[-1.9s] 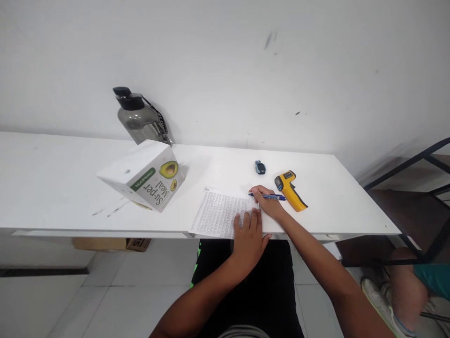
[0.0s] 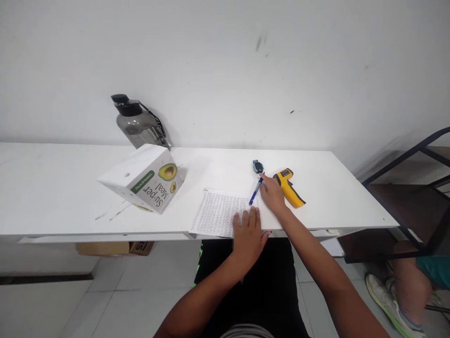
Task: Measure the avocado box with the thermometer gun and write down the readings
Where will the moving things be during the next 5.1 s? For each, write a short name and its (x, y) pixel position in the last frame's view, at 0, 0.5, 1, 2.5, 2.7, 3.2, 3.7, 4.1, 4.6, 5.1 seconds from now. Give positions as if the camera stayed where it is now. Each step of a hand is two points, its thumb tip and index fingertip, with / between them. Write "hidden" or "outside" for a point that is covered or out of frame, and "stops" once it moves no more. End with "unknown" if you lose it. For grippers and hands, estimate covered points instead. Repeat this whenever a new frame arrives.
white avocado box: (143, 178) (143, 178) (143, 178) (145, 177) (141, 181) (202, 223) (216, 246) (220, 251) (140, 202) (132, 197)
yellow thermometer gun: (288, 186) (288, 186) (288, 186) (286, 184) (286, 181) (261, 264) (280, 316) (284, 329) (295, 232) (300, 192)
left hand: (269, 229)/(259, 209) (268, 229)/(259, 209) (267, 230)/(260, 210) (165, 193)/(122, 187) (160, 196)/(122, 191) (191, 235)/(175, 213) (204, 280)/(178, 235) (207, 289)/(180, 242) (163, 217)/(120, 209) (159, 213)/(112, 211)
right hand: (264, 184)/(259, 174) (258, 183)/(257, 176) (260, 184)/(255, 176) (281, 192)/(290, 186) (286, 193)/(288, 189) (270, 306)/(255, 247) outside/(266, 287) outside/(269, 303) unknown

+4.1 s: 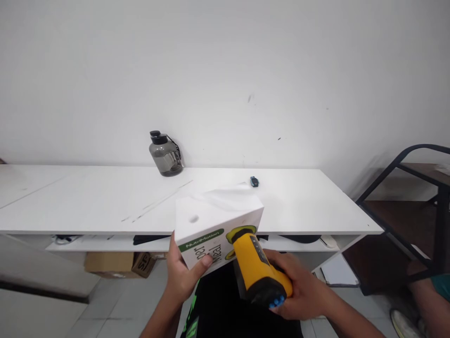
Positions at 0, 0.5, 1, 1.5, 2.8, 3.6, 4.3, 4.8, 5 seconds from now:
white avocado box: (218, 229) (165, 196) (157, 198) (156, 199) (155, 198) (163, 186) stops
yellow thermometer gun: (259, 273) (276, 222) (285, 197) (284, 196) (284, 197) (275, 194) (270, 191) stops
left hand: (208, 253)/(190, 226) (179, 209)/(153, 202) (174, 212)/(143, 208) (171, 216)/(140, 209) (171, 216)/(139, 210) (170, 200)/(140, 198) (245, 271)/(248, 253) (239, 190)/(237, 180) (244, 189)/(241, 183)

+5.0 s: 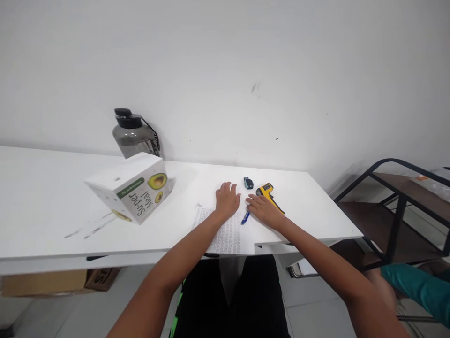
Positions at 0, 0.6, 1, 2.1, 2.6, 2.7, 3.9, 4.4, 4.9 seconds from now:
blue pen: (247, 215) (261, 217) (260, 215) (259, 211) stops
left hand: (239, 193)/(236, 185) (248, 198)/(236, 187) (251, 204)/(238, 187) stops
right hand: (253, 208)/(248, 208) (254, 212)/(249, 216) (245, 215)/(242, 212) (245, 212)/(245, 216) (245, 214)/(246, 217) stops

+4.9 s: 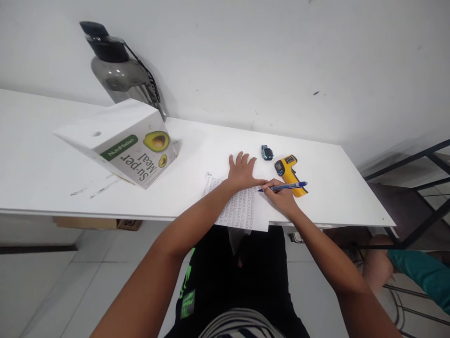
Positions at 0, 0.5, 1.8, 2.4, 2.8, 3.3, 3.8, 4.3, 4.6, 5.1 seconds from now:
blue pen: (283, 187) (284, 187) (287, 187) (287, 188) (291, 189) (289, 190) (287, 189) (265, 184) stops
left hand: (268, 181)/(254, 159) (268, 181)/(255, 159) (268, 181)/(255, 159) (268, 179)/(255, 159) (268, 178)/(255, 159) (268, 178)/(255, 160) (267, 178)/(255, 160) (257, 166)/(253, 156) stops
right hand: (263, 187)/(265, 192) (264, 186)/(266, 191) (266, 185)/(267, 189) (267, 184)/(267, 189) (272, 179)/(270, 179) (277, 175)/(271, 171) (275, 176)/(271, 171) (267, 178)/(257, 169) (271, 175)/(263, 166) (260, 177)/(263, 160)

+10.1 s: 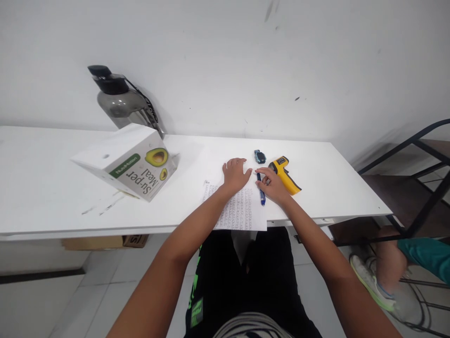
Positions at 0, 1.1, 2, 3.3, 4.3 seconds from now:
white avocado box: (129, 161) (129, 161) (129, 161) (137, 171) (222, 247)
yellow thermometer gun: (284, 174) (284, 174) (284, 174) (285, 175) (299, 298)
left hand: (250, 169)/(247, 161) (250, 168)/(247, 160) (251, 168)/(248, 162) (148, 181)/(102, 174) (222, 296)/(162, 235)
right hand: (257, 181)/(254, 173) (261, 172)/(256, 171) (273, 169)/(269, 172) (282, 184)/(287, 175) (296, 307)/(300, 306)

